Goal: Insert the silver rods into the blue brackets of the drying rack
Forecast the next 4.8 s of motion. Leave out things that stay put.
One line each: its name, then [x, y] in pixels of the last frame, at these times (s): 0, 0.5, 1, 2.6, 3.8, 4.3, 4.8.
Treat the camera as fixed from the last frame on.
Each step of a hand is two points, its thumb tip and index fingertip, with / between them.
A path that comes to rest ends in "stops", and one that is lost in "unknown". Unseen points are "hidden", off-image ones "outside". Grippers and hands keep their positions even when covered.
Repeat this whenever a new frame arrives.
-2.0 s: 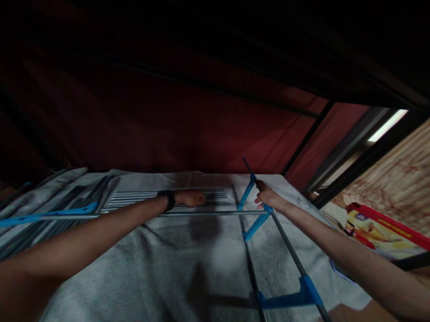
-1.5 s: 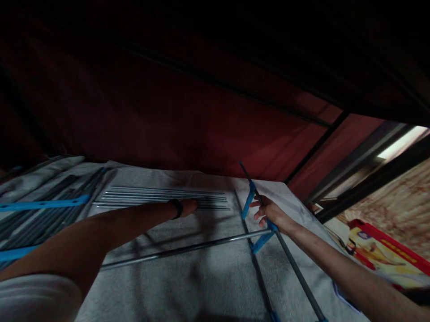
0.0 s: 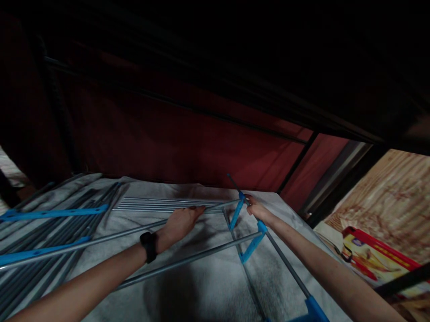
rack side frame with blue brackets: [261, 246] [261, 247] [260, 248] [268, 244] [285, 258] [297, 268] [288, 256]
silver rod: [138, 229] [150, 218] [155, 207] [216, 193] stops
silver rod: hidden hidden hidden [157, 194] [261, 306] [274, 299] [245, 299]
left hand: [195, 216]/[204, 210] [204, 210]/[207, 208] [205, 206]/[206, 208] [189, 197]/[198, 192] [297, 308]/[293, 301] [337, 294]/[318, 290] [320, 272]/[302, 268]
right hand: [249, 213]/[240, 199] [249, 209]/[243, 204] [244, 207]/[239, 202] [244, 209]/[240, 198] [268, 203]/[266, 204] [276, 206]/[272, 206] [308, 271]/[296, 250]

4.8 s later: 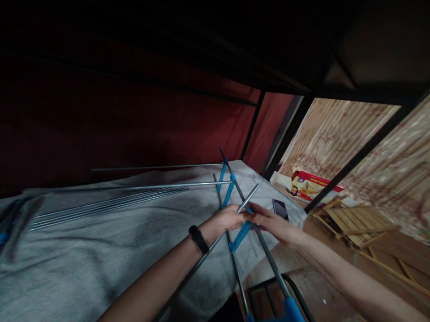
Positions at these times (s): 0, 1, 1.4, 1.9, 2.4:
rack side frame with blue brackets: [236, 213] [223, 204] [218, 204] stops
silver rod: [198, 263] [131, 260] [132, 263] [129, 251] [131, 257]
left hand: [258, 216]/[248, 218] [205, 222]/[208, 215] [212, 226]/[216, 220] [212, 223]/[214, 220] [206, 225]/[215, 219]
right hand: [250, 219]/[243, 206] [240, 217]/[230, 202] [236, 219]/[228, 205] stops

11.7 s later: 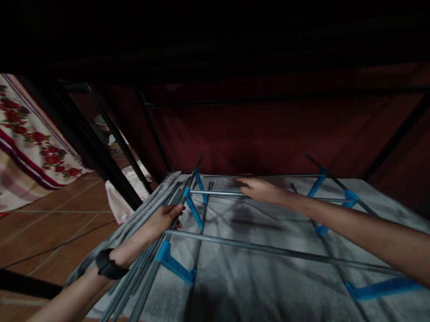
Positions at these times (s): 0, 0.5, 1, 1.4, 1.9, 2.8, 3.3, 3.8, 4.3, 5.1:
rack side frame with blue brackets: [183, 228] [185, 220] [187, 221] [188, 222] [190, 224] [194, 220] [192, 223] [191, 225] [191, 228] [193, 229]
left hand: [186, 207]/[186, 209] [191, 198]/[185, 193] unknown
right hand: [243, 188]/[235, 182] [221, 179]/[217, 175] [217, 175]/[217, 177] [219, 174]/[219, 175] [222, 176]/[221, 177] [226, 178]/[221, 177] [224, 175]/[220, 174] [224, 175]/[221, 174] [224, 176]/[221, 176] [226, 177]/[223, 177]

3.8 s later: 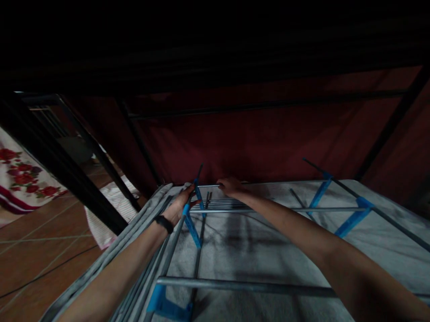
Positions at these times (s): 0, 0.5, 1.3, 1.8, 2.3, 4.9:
rack side frame with blue brackets: [184, 250] [185, 254] [187, 256] [187, 256] [187, 257] [192, 266]
silver rod: [274, 210] [274, 210] [274, 210] [274, 210] [285, 214] [293, 217]
silver rod: [261, 182] [262, 184] [264, 184] [265, 183] [275, 187] [275, 187]
left hand: [196, 185]/[198, 185] [198, 189]/[199, 187] [199, 190]/[199, 188] [201, 189]/[201, 188] [201, 188]/[201, 188] [184, 218]/[192, 222]
right hand: [219, 187]/[216, 186] [219, 188]/[216, 188] [222, 189]/[218, 190] [222, 189]/[218, 190] [215, 216]/[215, 215] [222, 228]/[213, 222]

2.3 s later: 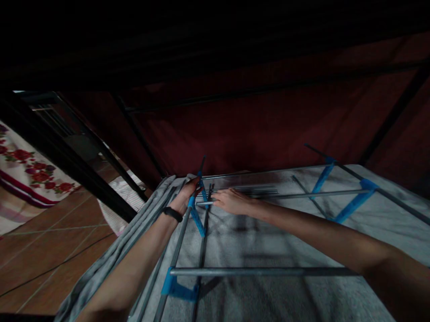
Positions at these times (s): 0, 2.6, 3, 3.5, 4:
rack side frame with blue brackets: [190, 240] [194, 247] [191, 255] [194, 253] [195, 250]
silver rod: [277, 198] [286, 200] stops
silver rod: [296, 271] [296, 271] [327, 281] [333, 282] [330, 278]
left hand: [200, 178]/[200, 178] [184, 205]/[192, 209] [185, 271]/[187, 260] [184, 259]/[188, 254] [187, 254]/[190, 250]
right hand: [214, 202]/[214, 203] [219, 213]/[211, 208] [220, 283]/[214, 276] [219, 279]/[213, 272] [219, 275]/[214, 267]

